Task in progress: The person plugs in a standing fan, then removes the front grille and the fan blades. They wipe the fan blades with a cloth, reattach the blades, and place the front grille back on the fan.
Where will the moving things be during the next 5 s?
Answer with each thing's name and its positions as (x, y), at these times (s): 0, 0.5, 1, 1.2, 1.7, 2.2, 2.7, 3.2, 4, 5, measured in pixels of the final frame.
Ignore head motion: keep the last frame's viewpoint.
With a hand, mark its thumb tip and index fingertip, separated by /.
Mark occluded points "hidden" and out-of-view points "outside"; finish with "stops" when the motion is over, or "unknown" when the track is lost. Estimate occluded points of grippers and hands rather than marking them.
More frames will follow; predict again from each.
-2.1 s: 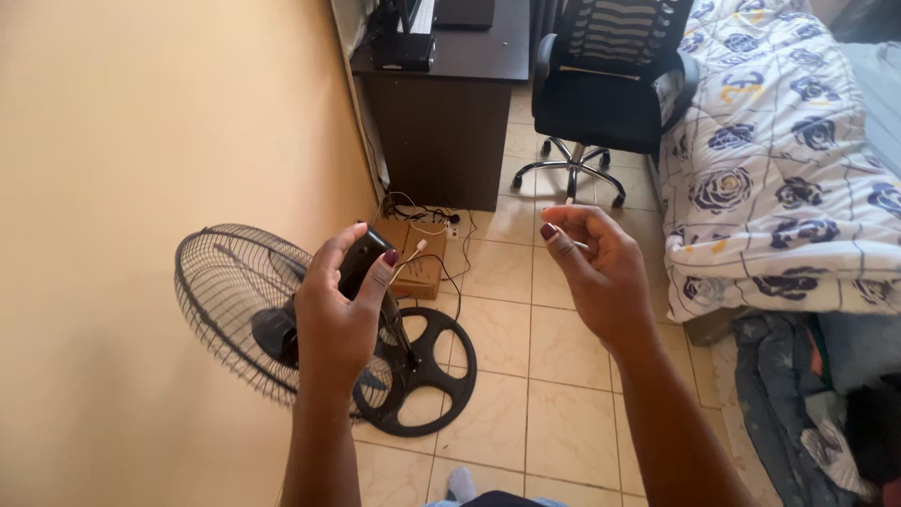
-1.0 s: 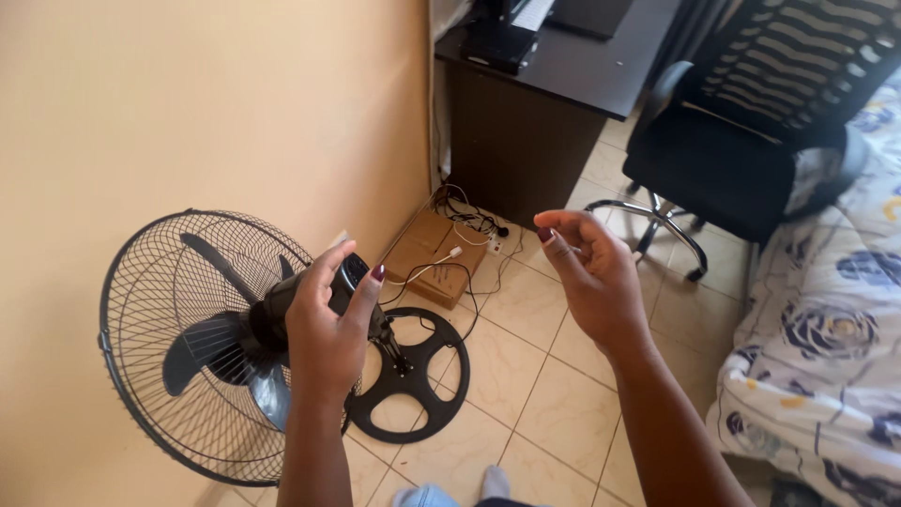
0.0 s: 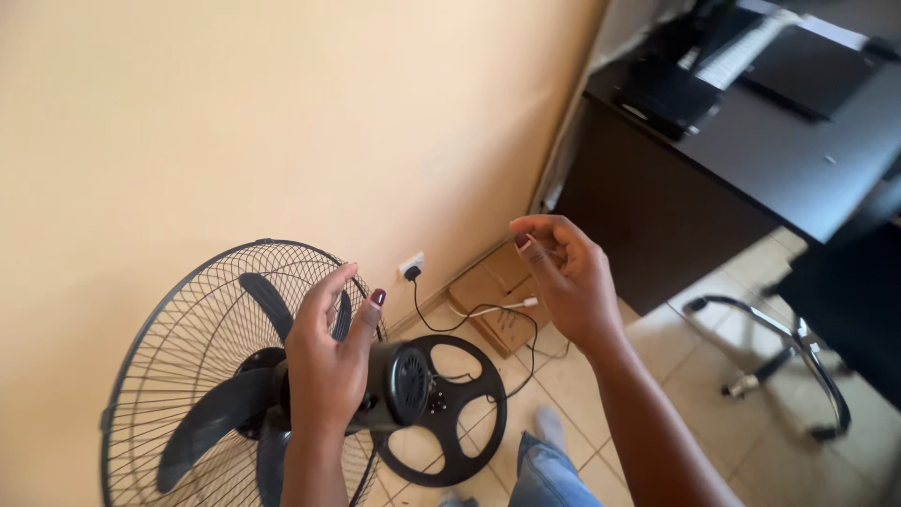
left hand: (377, 296)/(352, 269) (413, 255)/(387, 248) (433, 256)/(418, 249) (427, 277)/(416, 272) (419, 305)/(414, 301) (416, 305)/(411, 302) (411, 309)/(408, 307) (411, 310)/(408, 308) (404, 276)/(395, 267) (398, 280)/(399, 271)
right hand: (523, 240)/(517, 230) (479, 176)/(471, 173) (447, 209)/(438, 211) (439, 235)/(433, 236) (417, 270)/(416, 266) (410, 267)/(409, 265) (407, 264)/(406, 267) (414, 264)/(413, 265) (400, 282)/(407, 279) (398, 279)/(409, 278)

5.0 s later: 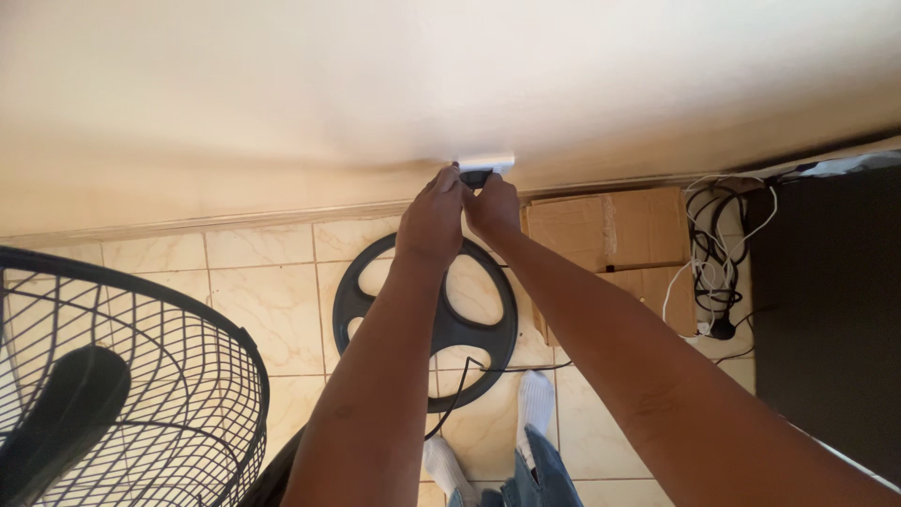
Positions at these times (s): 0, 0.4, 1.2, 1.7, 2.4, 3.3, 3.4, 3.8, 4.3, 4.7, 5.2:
black fan plug with cord: (474, 177) (475, 178) (476, 179) (474, 181) (473, 184) (475, 187) (475, 187) (488, 221) (495, 244) (496, 270) (511, 323)
left hand: (447, 208)/(462, 192) (447, 204)/(462, 190) (449, 203)/(459, 185) (450, 202)/(460, 187) (446, 202)/(456, 180) (449, 202)/(457, 185) (449, 202)/(457, 184) (459, 215)/(453, 174) (478, 340)/(470, 323) (480, 304)/(486, 318) (490, 316)/(508, 336)
right hand: (459, 185)/(479, 192) (458, 185)/(481, 194) (458, 186)/(484, 194) (457, 187)/(482, 195) (457, 190)/(483, 195) (458, 194)/(483, 199) (458, 196)/(484, 200) (469, 227)/(496, 237) (478, 253)/(501, 263) (481, 286)/(495, 275) (520, 337)/(508, 338)

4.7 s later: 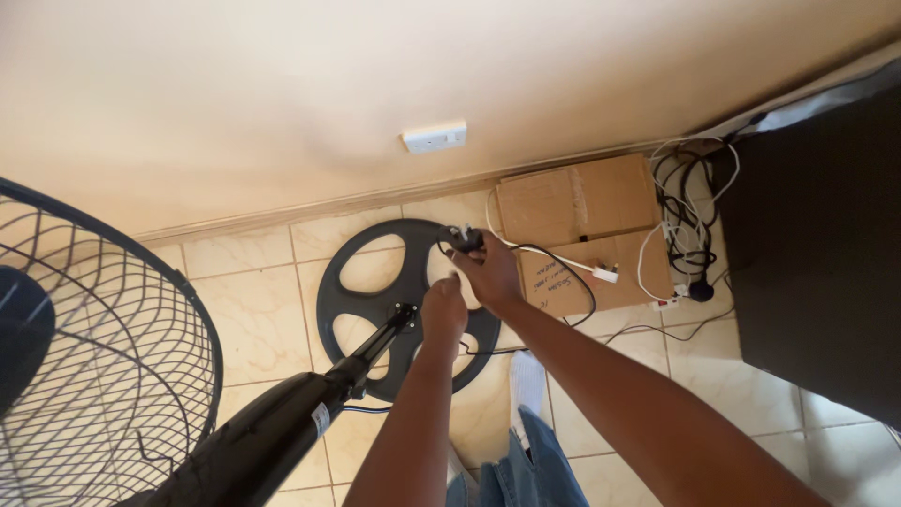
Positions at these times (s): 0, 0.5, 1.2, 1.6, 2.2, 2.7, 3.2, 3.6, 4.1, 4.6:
black fan plug with cord: (467, 241) (490, 296) (539, 365) (507, 371) (439, 416) (425, 408) (421, 402) (404, 405) (403, 396) (441, 362)
left hand: (453, 275)/(461, 290) (463, 285)/(482, 303) (430, 372)/(452, 377) (444, 404)/(454, 402) (444, 428)/(454, 426) (430, 432)/(435, 415) (416, 419)/(428, 413) (404, 409)/(420, 403) (402, 410)/(412, 397) (392, 411)/(403, 390)
right hand: (451, 254)/(465, 244) (491, 301)/(482, 304) (559, 356)/(526, 362) (509, 364)/(490, 376) (446, 401)/(452, 389) (406, 435)/(411, 409) (398, 459)/(409, 455) (405, 445)/(407, 427) (406, 417)/(406, 396) (405, 416)/(393, 405)

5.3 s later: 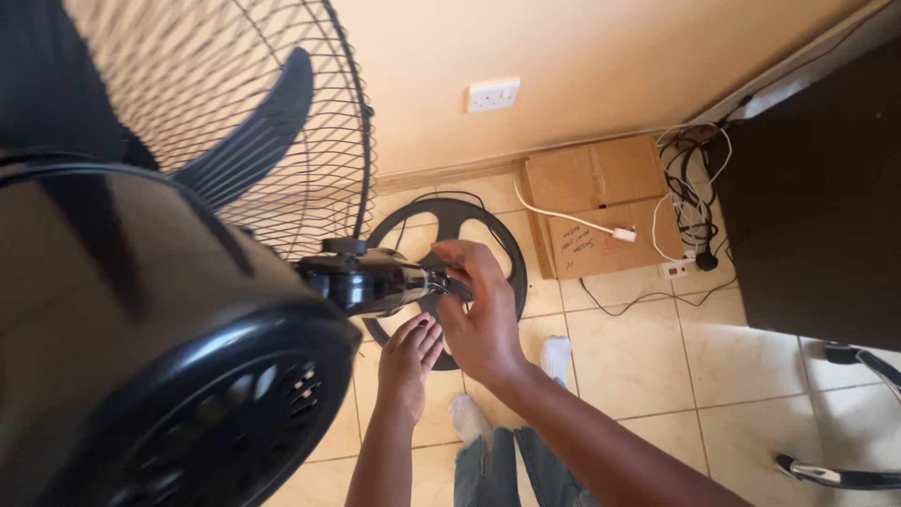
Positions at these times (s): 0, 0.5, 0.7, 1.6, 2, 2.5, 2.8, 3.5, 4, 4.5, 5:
black standing fan: (211, 268) (211, 268) (211, 268) (211, 268) (251, 182) (243, 189) (242, 191) (230, 214) (218, 237) (226, 270) (229, 291)
left hand: (420, 327)/(428, 316) (396, 328)/(390, 313) (372, 345)/(368, 328) outside outside outside outside outside outside (6, 502)/outside outside
right hand: (454, 295)/(440, 247) (351, 322)/(373, 201) (370, 311)/(387, 181) (375, 277)/(396, 176) (356, 249)/(364, 194) (361, 257)/(365, 219) (365, 251)/(359, 217) (372, 234)/(357, 187) (375, 232)/(357, 198) (382, 239)/(351, 206) (390, 235)/(354, 204)

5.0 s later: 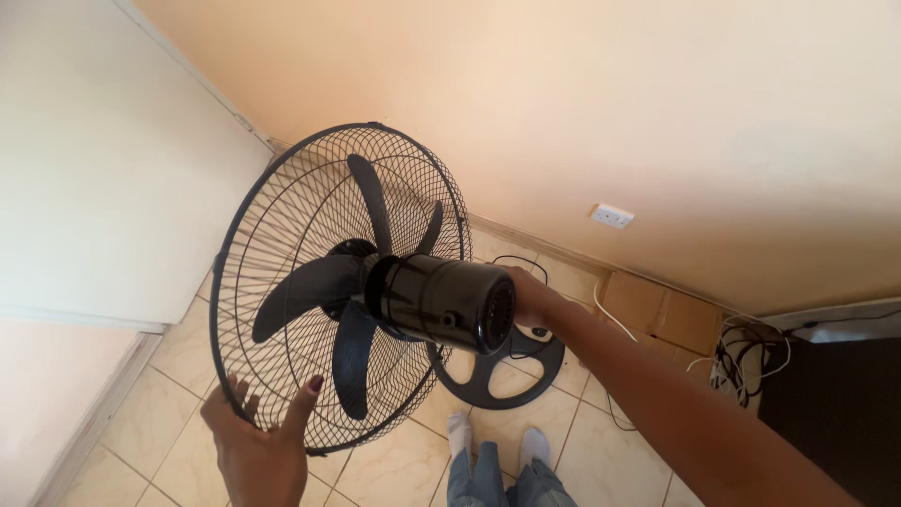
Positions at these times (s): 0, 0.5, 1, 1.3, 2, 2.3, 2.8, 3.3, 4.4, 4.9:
black standing fan: (374, 289) (378, 289) (379, 293) (383, 299) (416, 306) stops
left hand: (318, 384)/(234, 386) (314, 380)/(232, 382) (317, 381)/(234, 373) (312, 393)/(231, 372) (268, 423)/(246, 346) (249, 397)/(250, 339) (245, 316)/(255, 286) (264, 248)/(283, 202) (261, 216)/(269, 207) (381, 132)/(396, 141)
right hand: (482, 308)/(471, 280) (483, 313)/(474, 267) (543, 307)/(552, 258) (571, 295)/(593, 253) (380, 394)/(389, 372) (307, 386)/(312, 362) (324, 353)/(333, 331) (297, 307)/(328, 289) (238, 287)/(272, 274) (263, 219)/(299, 217)

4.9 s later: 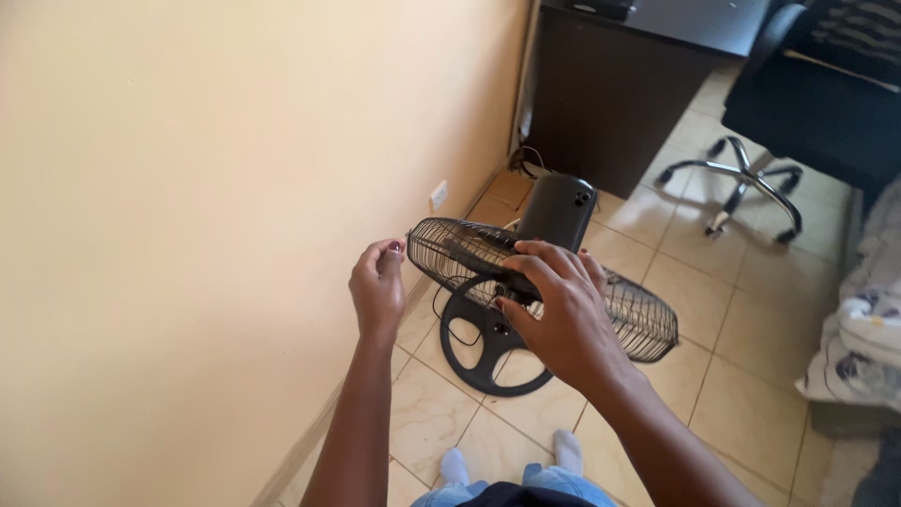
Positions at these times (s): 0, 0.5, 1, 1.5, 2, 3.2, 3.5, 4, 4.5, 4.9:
left hand: (393, 246)/(400, 242) (409, 223)/(404, 255) (400, 229)/(398, 257) (398, 227)/(394, 257) (395, 225)/(389, 259) (397, 231)/(390, 263) (397, 233)/(387, 264) (385, 228)/(387, 259) (379, 223)/(388, 257) (392, 230)/(388, 265)
right hand: (501, 306)/(510, 264) (503, 326)/(494, 244) (495, 334)/(505, 232) (506, 336)/(529, 233) (512, 338)/(532, 239) (518, 340)/(532, 243) (515, 342)/(530, 243) stops

